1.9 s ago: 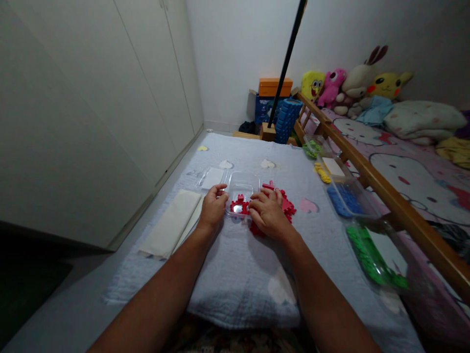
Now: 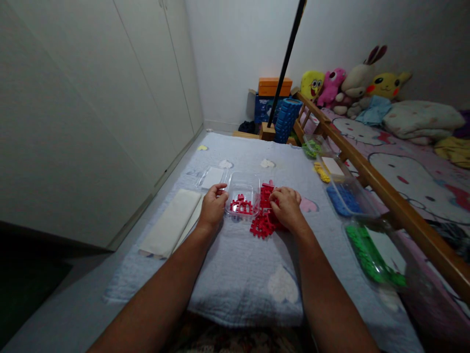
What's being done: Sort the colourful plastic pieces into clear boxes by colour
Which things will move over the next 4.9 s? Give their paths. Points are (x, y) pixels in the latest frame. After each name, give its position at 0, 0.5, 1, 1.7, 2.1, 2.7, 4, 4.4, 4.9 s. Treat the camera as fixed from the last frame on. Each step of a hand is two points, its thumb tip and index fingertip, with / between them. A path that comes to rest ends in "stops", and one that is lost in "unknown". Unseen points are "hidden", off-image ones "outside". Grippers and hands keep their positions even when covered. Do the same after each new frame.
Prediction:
narrow red plastic piece: hidden (278, 191) (243, 189) stops
red square plastic tile: hidden hidden hidden hidden (285, 202) (253, 198) (239, 209) stops
small red plastic piece: hidden hidden hidden hidden hidden hidden (283, 205) (260, 195) (253, 199)
right hand: (273, 201)/(269, 202) (279, 190)/(276, 194) (249, 185)/(245, 187) (282, 191)/(279, 189) (284, 206)/(280, 201) (259, 193)/(259, 194) (281, 208)/(282, 207) (261, 196)/(258, 195) (259, 197)/(254, 197)

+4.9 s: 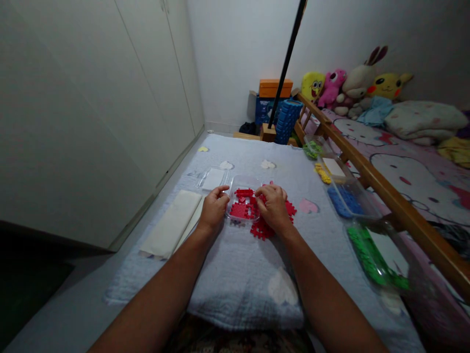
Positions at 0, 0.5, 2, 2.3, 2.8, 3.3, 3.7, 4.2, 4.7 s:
red toothed plastic piece: hidden hidden hidden hidden hidden (281, 195) (271, 188) (252, 197) (245, 196)
right hand: (259, 198)/(254, 199) (269, 198)/(265, 194) (252, 198)/(251, 192) (263, 190)/(260, 188) (281, 198)/(280, 191) (282, 197)/(279, 194) (273, 190)/(270, 188) (259, 196)/(253, 193) (245, 205)/(241, 207)

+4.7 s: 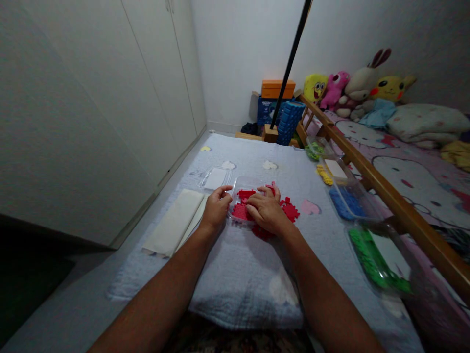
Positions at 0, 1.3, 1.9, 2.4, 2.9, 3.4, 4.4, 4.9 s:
right hand: (247, 205)/(243, 206) (255, 203)/(246, 195) (287, 196)/(280, 188) (272, 198)/(270, 196) (274, 200)/(271, 199) (272, 199)/(269, 196) (278, 187)/(274, 184) (281, 201)/(279, 193)

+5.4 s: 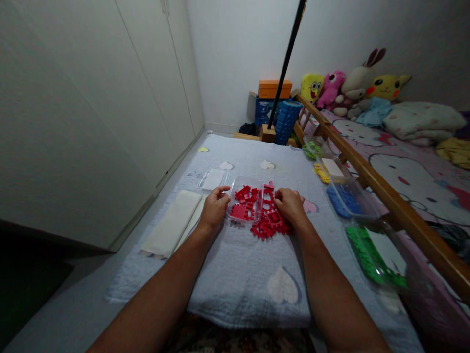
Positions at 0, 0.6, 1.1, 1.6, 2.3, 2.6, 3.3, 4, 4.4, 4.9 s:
red plastic strip: (276, 196) (260, 186) (254, 192) (254, 192) hidden hidden hidden hidden hidden hidden
red notched plastic piece: hidden hidden hidden hidden (275, 200) (273, 189) (247, 190) (247, 193) hidden hidden
pile of red plastic pieces: (271, 219) (271, 219) (271, 219) (271, 219) (271, 219) (271, 219) (271, 219) (271, 219) (273, 216) (281, 208)
right hand: (277, 199)/(274, 199) (266, 193)/(262, 192) (266, 191)/(262, 190) (276, 201)/(273, 199) (275, 201)/(273, 201) (277, 193)/(278, 195) (252, 190)/(250, 188) (276, 216)/(272, 212) (255, 246)/(254, 210) (262, 221)/(264, 202)

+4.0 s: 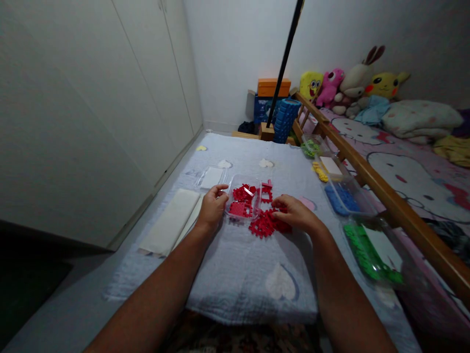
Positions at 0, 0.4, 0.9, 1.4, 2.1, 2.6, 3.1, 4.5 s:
pile of red plastic pieces: (269, 221) (270, 214) (278, 206) stops
red plastic tile: hidden hidden hidden (273, 207) (274, 200) (244, 206) (243, 206) hidden
right hand: (274, 214)/(270, 210) (253, 244)/(252, 208) (260, 219)/(262, 200) (267, 209)/(268, 209) (277, 193)/(278, 196) (250, 200)/(249, 201) (270, 196)/(266, 199) (275, 208)/(276, 206)

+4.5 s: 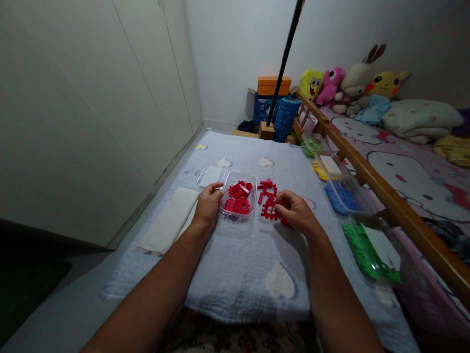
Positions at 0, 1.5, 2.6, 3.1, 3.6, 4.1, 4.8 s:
red lattice plastic piece: (269, 211) (239, 205) hidden hidden hidden hidden hidden
short red plastic bar: hidden hidden hidden hidden (275, 197) (272, 194) (256, 189)
right hand: (274, 207)/(275, 205) (271, 199)/(268, 194) (255, 196)/(251, 193) (253, 195)/(250, 193) (277, 198)/(274, 193) (272, 197)/(270, 192) (259, 193)/(256, 186)

